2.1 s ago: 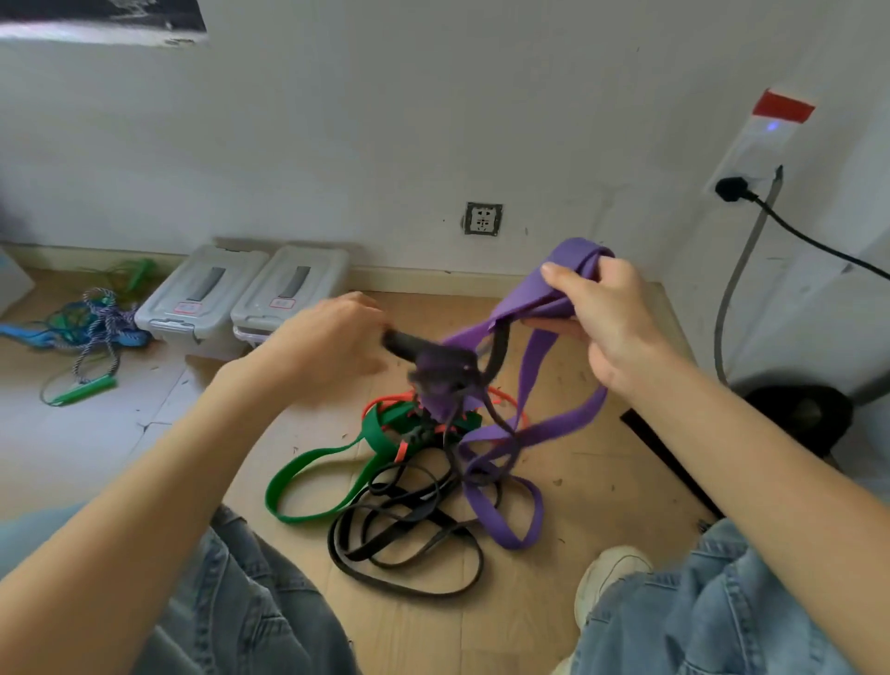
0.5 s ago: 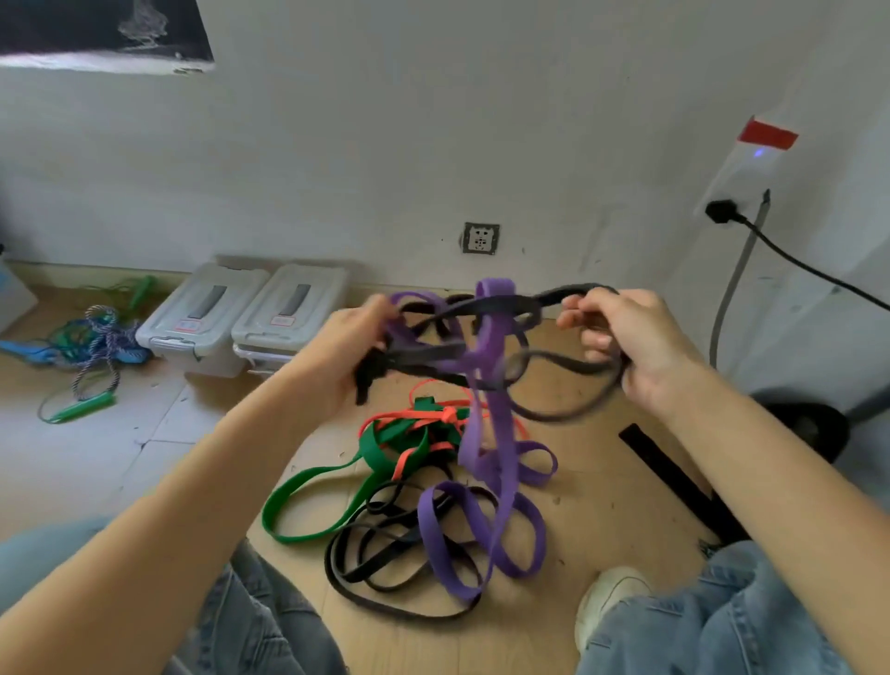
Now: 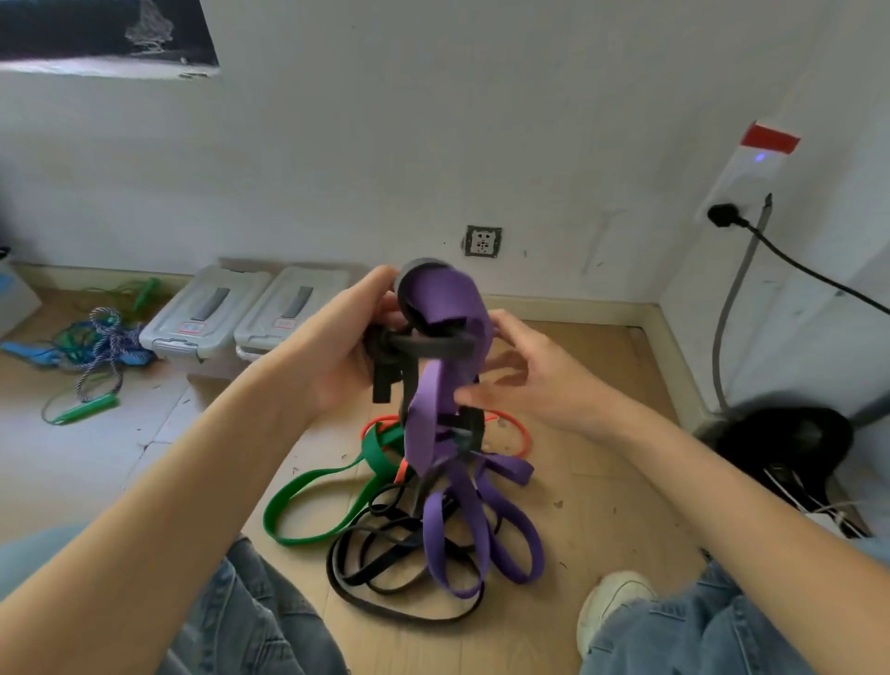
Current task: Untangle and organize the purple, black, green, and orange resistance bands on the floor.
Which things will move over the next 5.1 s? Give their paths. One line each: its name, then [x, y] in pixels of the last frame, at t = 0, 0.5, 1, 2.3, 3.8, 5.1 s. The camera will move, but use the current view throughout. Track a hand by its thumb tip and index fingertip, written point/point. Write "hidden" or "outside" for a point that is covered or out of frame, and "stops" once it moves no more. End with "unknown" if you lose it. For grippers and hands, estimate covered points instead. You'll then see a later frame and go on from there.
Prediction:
purple resistance band: [452, 411] [505, 410] [517, 395] [431, 524] [445, 507] [431, 456]
knotted black resistance band: [417, 355] [505, 396] [541, 389] [438, 370] [432, 363] [394, 316]
left hand: [415, 281]/[429, 307] [451, 378]/[451, 362] [503, 380]/[491, 380] [446, 253]/[451, 257] [486, 325]/[499, 322] [398, 219]/[423, 229]
right hand: [449, 393]/[446, 328] [541, 258]/[515, 280] [575, 228]/[534, 239] [438, 354]/[417, 363] [479, 319]/[470, 328] [458, 431]/[464, 378]

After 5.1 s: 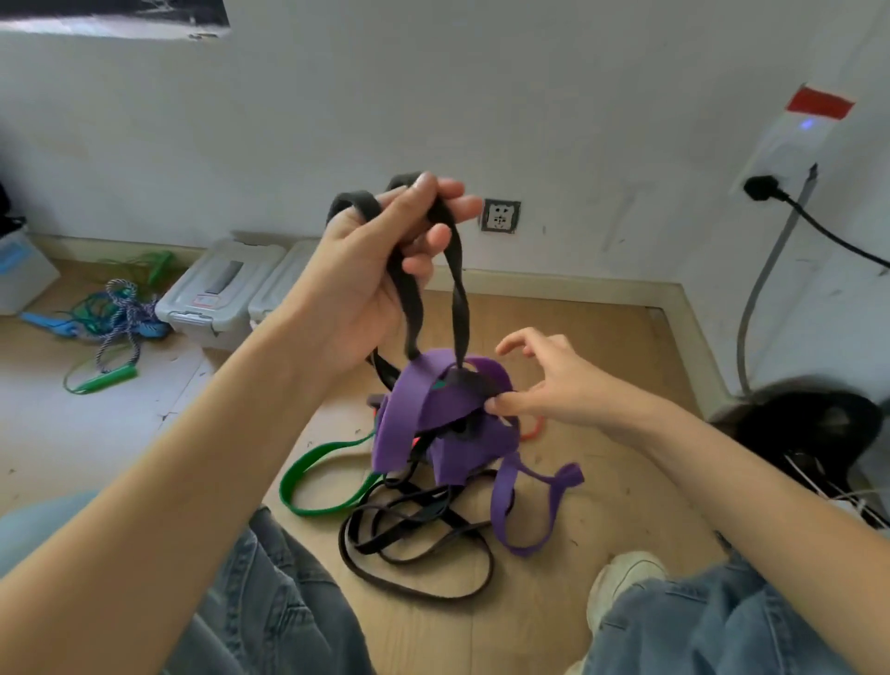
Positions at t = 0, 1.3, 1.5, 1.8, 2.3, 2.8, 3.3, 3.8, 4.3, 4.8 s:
purple resistance band: [452, 431] [452, 400] [448, 409] [472, 413] [513, 488] [470, 454] [495, 454] [484, 493] [494, 514] [463, 476]
knotted black resistance band: [417, 285] [445, 364] [458, 367] [554, 365] [547, 342] [448, 297] [403, 348] [451, 303] [517, 359] [452, 288]
left hand: [423, 180]/[450, 191] [433, 280]/[463, 310] [451, 290]/[462, 308] [432, 324]/[438, 322] [515, 400]/[525, 403] [500, 269]/[515, 301] [427, 297]/[424, 324] [499, 247]/[508, 262] [535, 392]/[546, 392] [511, 266]/[513, 269]
right hand: [478, 407]/[484, 354] [539, 346]/[508, 305] [472, 366]/[469, 329] [531, 315]/[569, 319] [561, 240]/[547, 275] [546, 279]/[503, 290] [540, 310]/[532, 330] [501, 309]/[499, 326] [554, 230]/[535, 257] [483, 403]/[478, 377]

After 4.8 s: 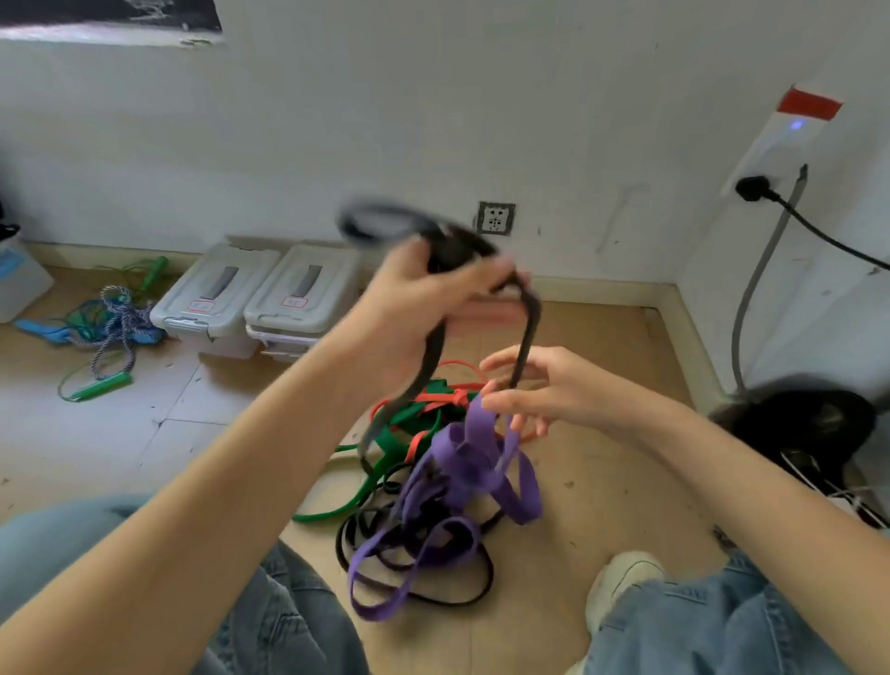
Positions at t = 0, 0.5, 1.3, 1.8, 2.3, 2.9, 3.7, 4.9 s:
purple resistance band: [459, 480] [474, 512] [473, 490] [448, 507] [506, 546] [435, 526] [443, 441] [515, 413]
knotted black resistance band: [445, 292] [512, 317] [431, 302] [473, 344] [452, 324] [462, 357] [431, 319] [475, 398]
left hand: [504, 270]/[506, 273] [523, 336]/[536, 344] [467, 241]/[493, 257] [514, 359]/[514, 368] [457, 177]/[500, 207] [466, 198]/[508, 227] [438, 217]/[477, 235] [503, 409]/[507, 349]
right hand: [478, 406]/[473, 380] [603, 209]/[570, 228] [508, 386]/[505, 362] [552, 242]/[533, 252] [488, 332]/[476, 355] [459, 394]/[446, 398] [470, 429]/[463, 400] [516, 290]/[509, 298]

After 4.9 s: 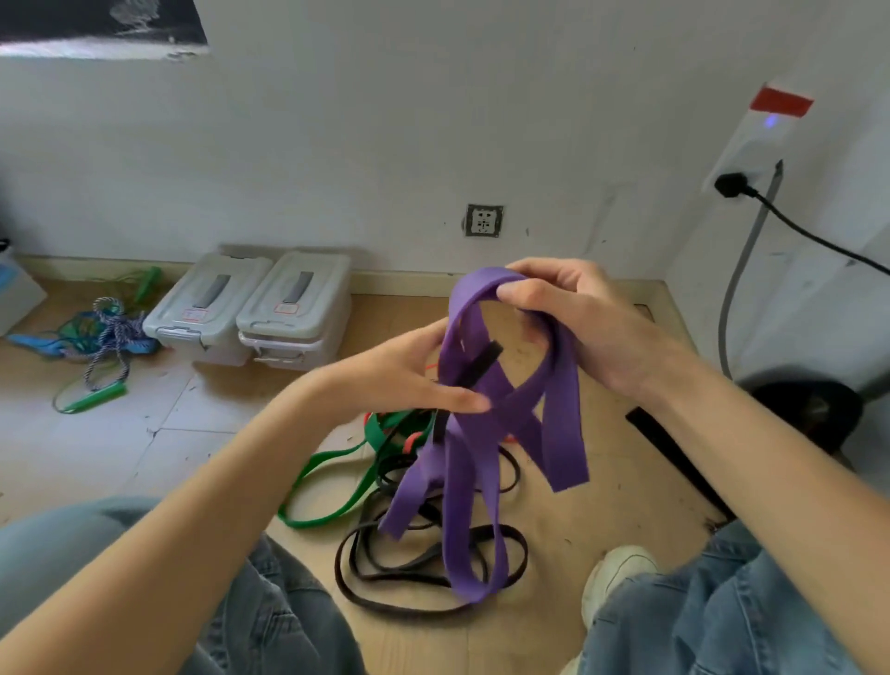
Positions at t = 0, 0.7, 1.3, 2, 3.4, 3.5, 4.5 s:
purple resistance band: [494, 411] [460, 384] [451, 374] [488, 415] [480, 437] [499, 414] [500, 417]
knotted black resistance band: [456, 397] [453, 426] [437, 444] [407, 516] stops
left hand: [485, 407]/[489, 349] [439, 251]/[450, 275] [422, 206]/[442, 229] [434, 213]/[471, 253] [466, 381]/[475, 368] [468, 445]/[483, 440] [487, 416]/[498, 408]
right hand: [492, 291]/[485, 298] [484, 336]/[497, 349] [443, 356]/[463, 306] [468, 378]/[477, 355] [485, 358]/[494, 344] [513, 312]/[515, 295] [504, 318]/[517, 284]

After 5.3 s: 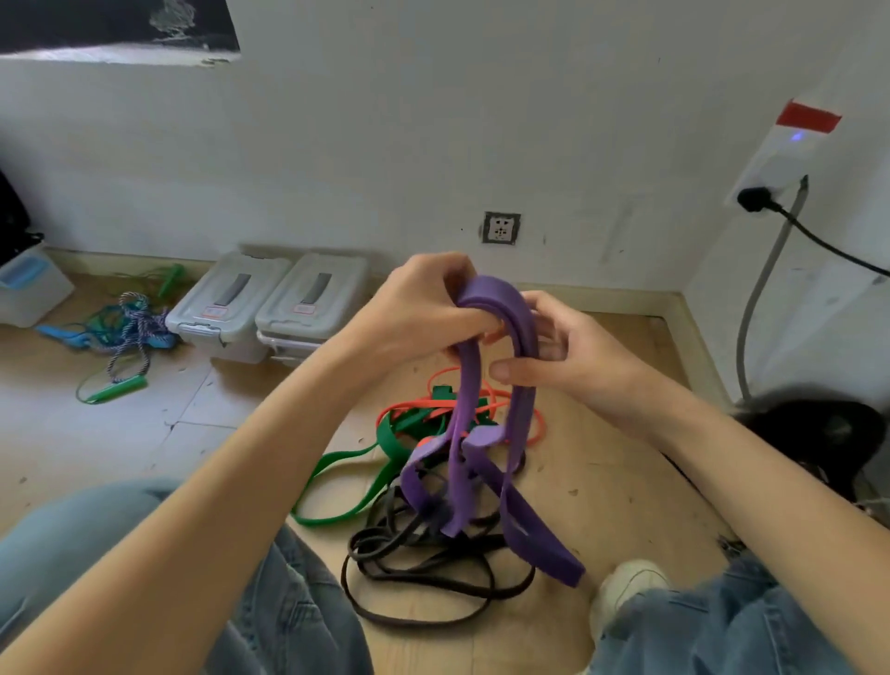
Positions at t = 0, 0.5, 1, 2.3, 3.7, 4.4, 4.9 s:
purple resistance band: [494, 425] [555, 435] [510, 474] [562, 454] [485, 456] stops
knotted black resistance band: [410, 515] [410, 515] [410, 515] [494, 374] [271, 466] [153, 548] [153, 548]
black loop resistance band: [434, 571] [434, 571] [434, 571] [434, 571] [434, 571] [427, 557] [388, 524]
left hand: [492, 320]/[483, 307] [517, 452]/[511, 456] [498, 405]/[501, 376] [525, 276]/[525, 301] [232, 441]/[240, 471] [368, 543]/[340, 547] [338, 479]/[346, 477]
right hand: [485, 376]/[481, 315] [549, 304]/[550, 294] [495, 416]/[495, 379] [587, 372]/[601, 351] [276, 430]/[278, 438] [407, 522]/[417, 504] [359, 525]/[361, 518]

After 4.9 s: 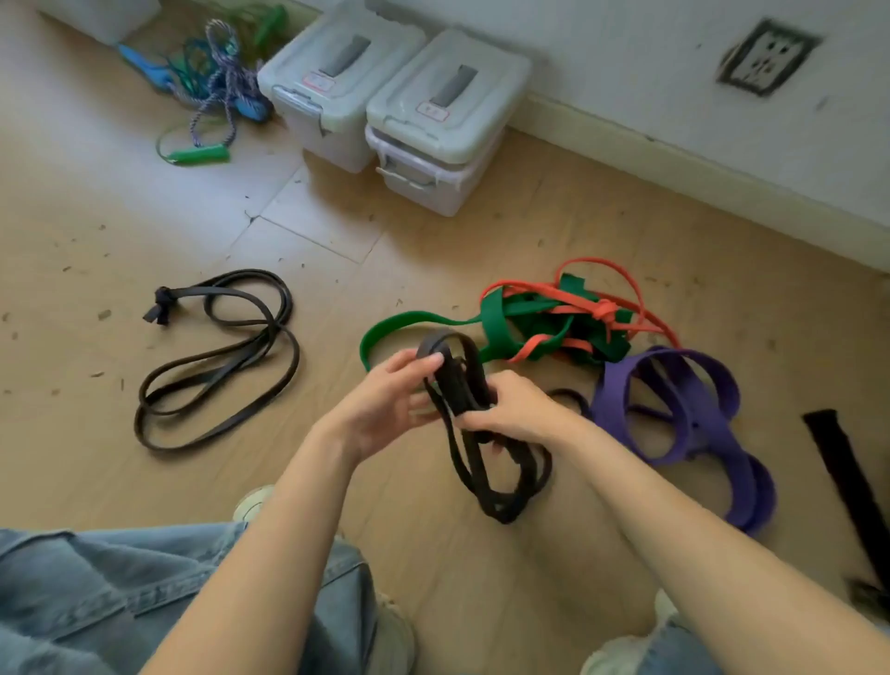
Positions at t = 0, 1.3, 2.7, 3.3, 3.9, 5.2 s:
black loop resistance band: [487, 431] [277, 364] stops
green resistance band: [521, 327] [509, 326] [694, 398] [712, 406] [776, 450] [748, 495]
orange resistance band: [587, 309] [577, 303] outside outside [733, 527] [585, 549]
left hand: [445, 361]/[449, 357] [493, 356]/[482, 320] outside/[802, 88] [774, 282]/[739, 240] [578, 407]/[591, 358] [505, 252]/[481, 212]
right hand: [452, 420]/[454, 410] [584, 328]/[602, 288] [774, 383]/[872, 185] [853, 361]/outside [862, 331]/outside outside

